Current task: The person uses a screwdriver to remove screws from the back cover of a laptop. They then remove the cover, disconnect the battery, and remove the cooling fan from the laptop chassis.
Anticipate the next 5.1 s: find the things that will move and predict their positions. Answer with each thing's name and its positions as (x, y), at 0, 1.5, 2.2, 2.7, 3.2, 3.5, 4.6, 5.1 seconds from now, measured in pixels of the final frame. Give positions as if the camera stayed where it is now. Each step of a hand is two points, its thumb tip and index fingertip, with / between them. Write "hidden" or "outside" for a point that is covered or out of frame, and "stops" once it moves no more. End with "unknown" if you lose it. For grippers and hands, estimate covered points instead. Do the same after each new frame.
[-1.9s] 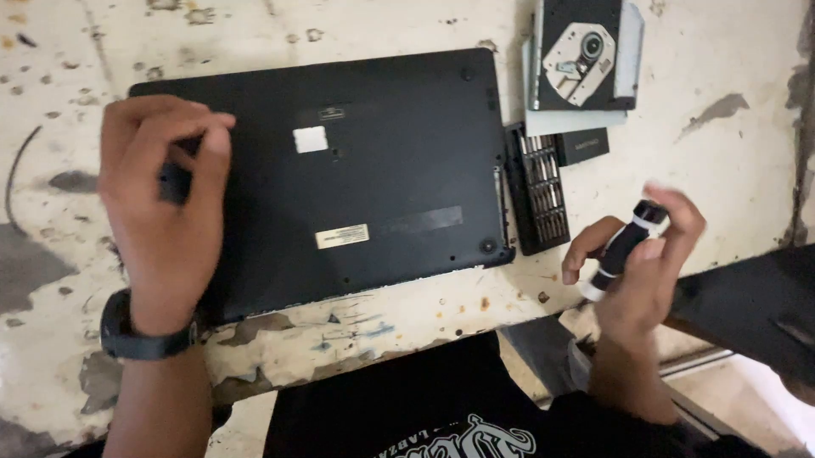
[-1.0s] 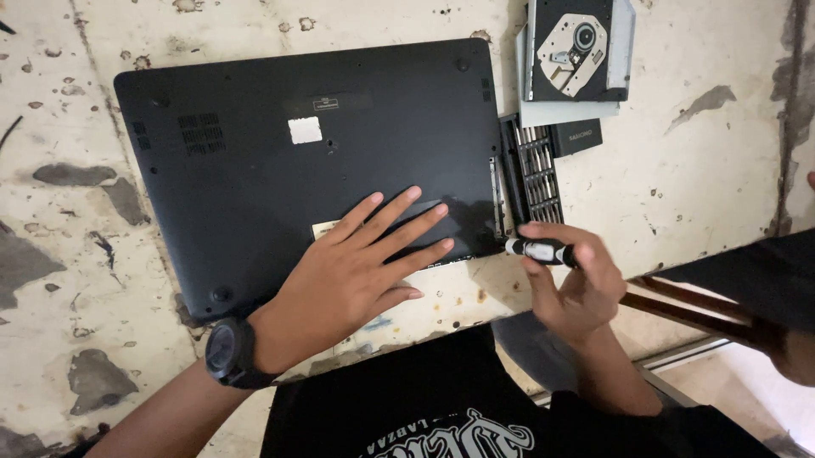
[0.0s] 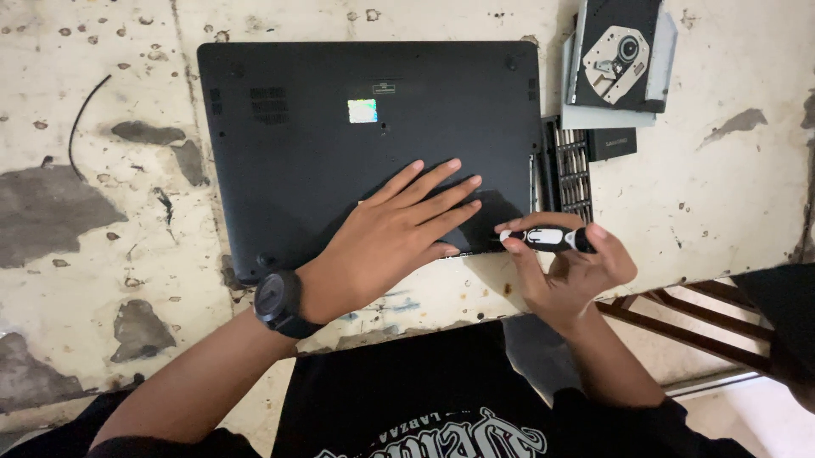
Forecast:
black and white screwdriver: (545, 238) (481, 218) (439, 312) (515, 227) (541, 223) (564, 215) (429, 237) (414, 261)
laptop body: (373, 155) (334, 252) (330, 257) (366, 226) (390, 211) (388, 202) (377, 208) (377, 208)
black laptop back cover: (373, 153) (334, 249) (330, 256) (366, 222) (390, 208) (387, 199) (377, 205) (377, 205)
left hand: (452, 250)/(481, 200) (292, 258)/(195, 198) (214, 233)/(196, 167) (254, 217)/(166, 144) (316, 322)/(269, 241) (318, 319)/(268, 239) (309, 156)/(306, 87) (307, 157)/(307, 91)
right hand: (506, 232)/(585, 226) (421, 288)/(448, 199) (421, 389)/(389, 307) (538, 252)/(474, 230) (496, 283)/(495, 209) (510, 266)/(522, 190) (416, 239)/(451, 226) (407, 258)/(414, 257)

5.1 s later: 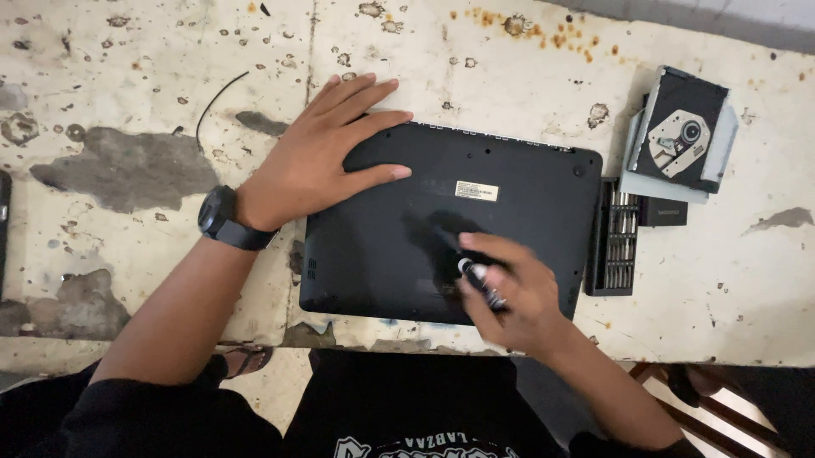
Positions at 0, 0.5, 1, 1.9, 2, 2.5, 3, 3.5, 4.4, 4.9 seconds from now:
black and white screwdriver: (479, 280) (484, 281) (478, 279) (546, 125) (543, 122) (536, 122) (680, 123) (666, 138) (671, 146) (674, 140)
left hand: (399, 172)/(413, 117) (400, 174)/(413, 118) (399, 175)/(411, 118) (408, 194)/(421, 126) stops
right hand: (465, 278)/(491, 273) (455, 287)/(517, 296) (469, 282)/(498, 281) (500, 141)/(579, 103) (505, 139)/(577, 101) (499, 142)/(563, 100) (633, 136)/(752, 91) (613, 149)/(716, 117) (635, 148)/(726, 130) (646, 148)/(738, 113)

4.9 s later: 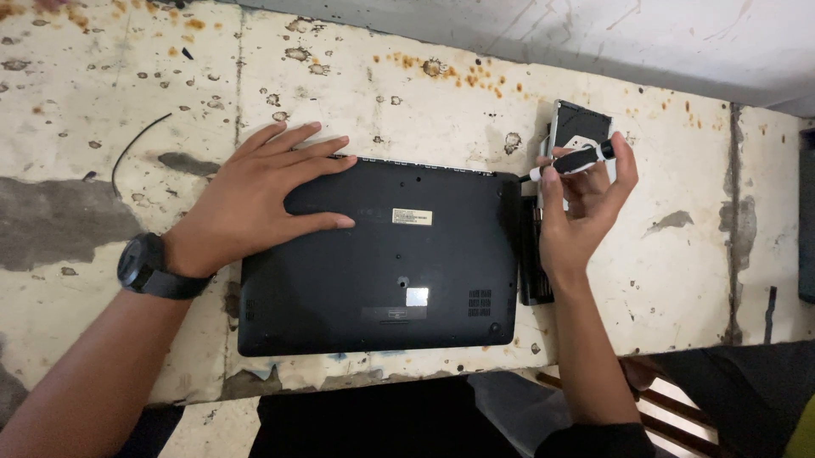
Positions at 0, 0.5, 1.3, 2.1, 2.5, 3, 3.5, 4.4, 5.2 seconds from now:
black and white screwdriver: (573, 162) (587, 164) (564, 289) (561, 289) (594, 334) (563, 355) (536, 360) (490, 360) (423, 340)
right hand: (553, 170)/(616, 138) (551, 165)/(625, 151) (530, 284)/(597, 288) (528, 284)/(601, 287) (560, 332)/(632, 338) (528, 349)/(597, 372) (499, 349)/(568, 377) (470, 355)/(515, 382) (405, 337)/(454, 345)

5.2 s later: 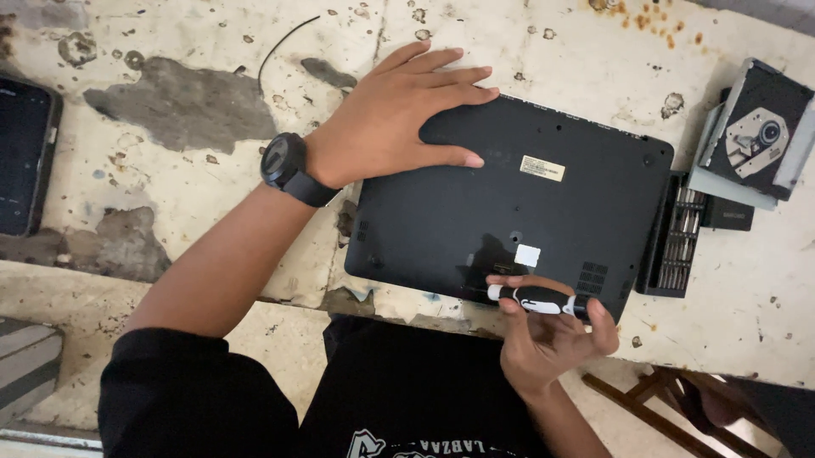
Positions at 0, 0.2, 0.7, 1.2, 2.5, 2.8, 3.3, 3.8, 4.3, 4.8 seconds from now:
black and white screwdriver: (539, 299) (514, 310) (492, 315) (512, 305) (388, 283) (395, 140) (381, 137) (374, 151) (407, 155) (509, 41)
left hand: (474, 162)/(494, 92) (474, 164)/(494, 92) (475, 163)/(494, 92) (481, 172)/(492, 103) (379, 230)/(410, 108) stops
right hand: (511, 293)/(583, 310) (495, 298)/(556, 322) (474, 309)/(513, 333) (474, 300)/(557, 317) (364, 283)/(377, 283) (388, 161)/(415, 94) (373, 160)/(391, 96) (364, 176)/(369, 128) (376, 163)/(414, 173) (482, 60)/outside

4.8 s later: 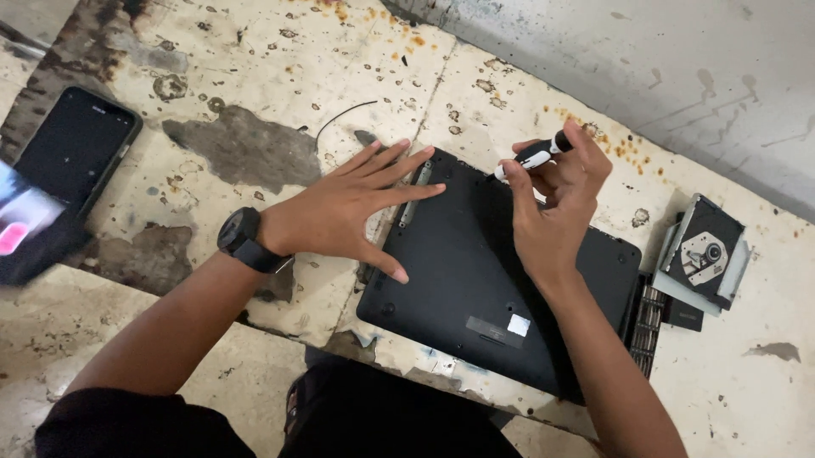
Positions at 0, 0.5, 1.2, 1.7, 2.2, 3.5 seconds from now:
black and white screwdriver: (534, 155) (506, 157) (511, 108) (471, 120) (512, 109) (398, 175)
left hand: (404, 279)/(444, 187) (403, 280)/(446, 187) (406, 273)/(450, 186) (404, 274)/(448, 187) (406, 284)/(439, 189) (376, 228)/(388, 219)
right hand: (509, 163)/(570, 128) (474, 172)/(522, 130) (476, 124)/(536, 70) (442, 135)/(482, 85) (486, 127)/(539, 67) (398, 206)/(394, 191)

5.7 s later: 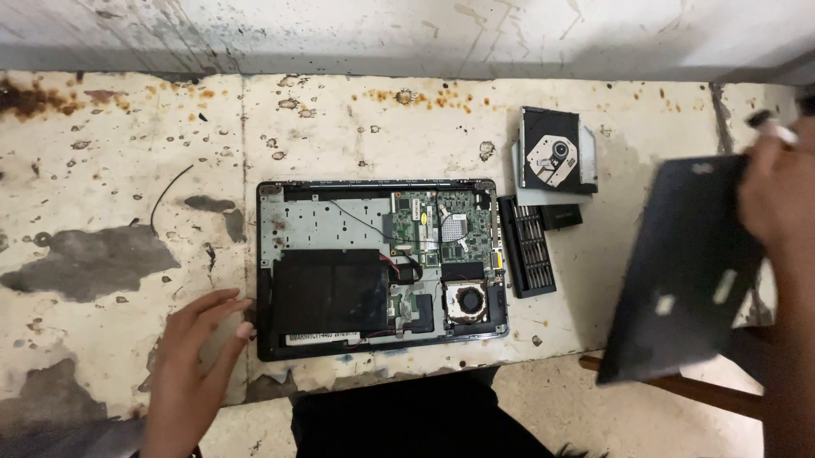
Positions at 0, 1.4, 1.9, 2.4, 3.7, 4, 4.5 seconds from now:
black and white screwdriver: (773, 127) (713, 125) (558, 309) (541, 313) (556, 266) (557, 263) (544, 276)
black laptop back cover: (688, 274) (648, 249) (651, 242) stops
left hand: (246, 331)/(249, 303) (310, 363)/(260, 299) (304, 360)/(257, 301) (299, 366)/(251, 303) stops
right hand: (773, 127)/(776, 139) (666, 137)/(679, 141) (512, 360)/(512, 294) (509, 346)/(503, 299) (537, 261)/(587, 257) (537, 261)/(585, 252) (541, 280)/(577, 279)

